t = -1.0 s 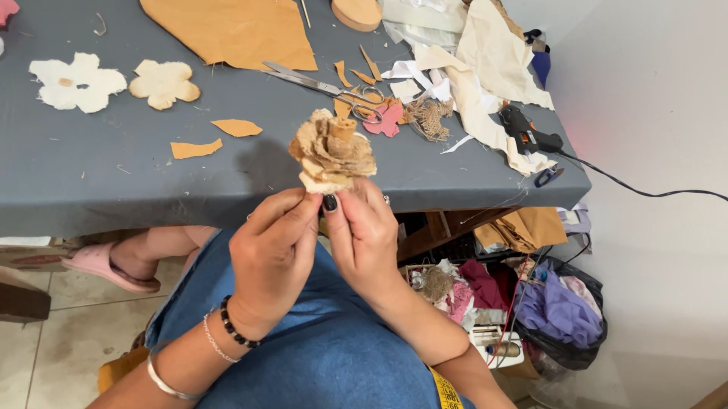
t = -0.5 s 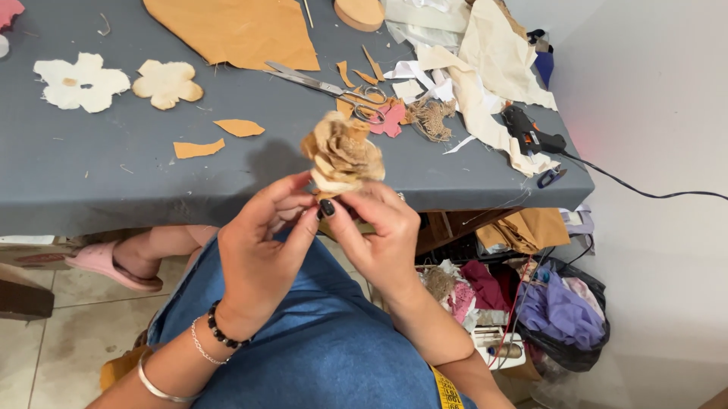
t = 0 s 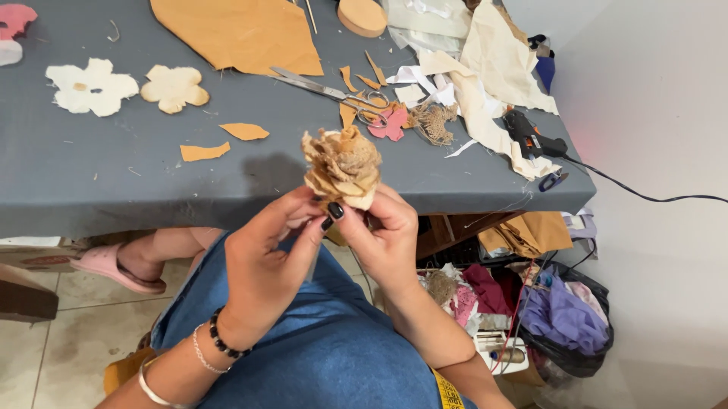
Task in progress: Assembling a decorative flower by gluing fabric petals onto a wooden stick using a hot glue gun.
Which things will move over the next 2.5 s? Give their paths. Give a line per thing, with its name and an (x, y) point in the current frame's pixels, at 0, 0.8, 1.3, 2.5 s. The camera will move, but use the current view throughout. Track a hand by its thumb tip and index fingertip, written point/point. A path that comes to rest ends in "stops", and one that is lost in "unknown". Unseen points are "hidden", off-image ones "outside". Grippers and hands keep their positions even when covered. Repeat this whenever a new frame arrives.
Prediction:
fabric flower on a wooden stick: (341, 169) (295, 169) (301, 153) (328, 141)
left hand: (322, 219)/(315, 195) (308, 210)/(309, 222) (302, 201)/(305, 201) (292, 184)/(301, 173)
right hand: (336, 207)/(339, 210) (322, 231)/(315, 210) (310, 225)/(301, 217) (326, 226)/(309, 219)

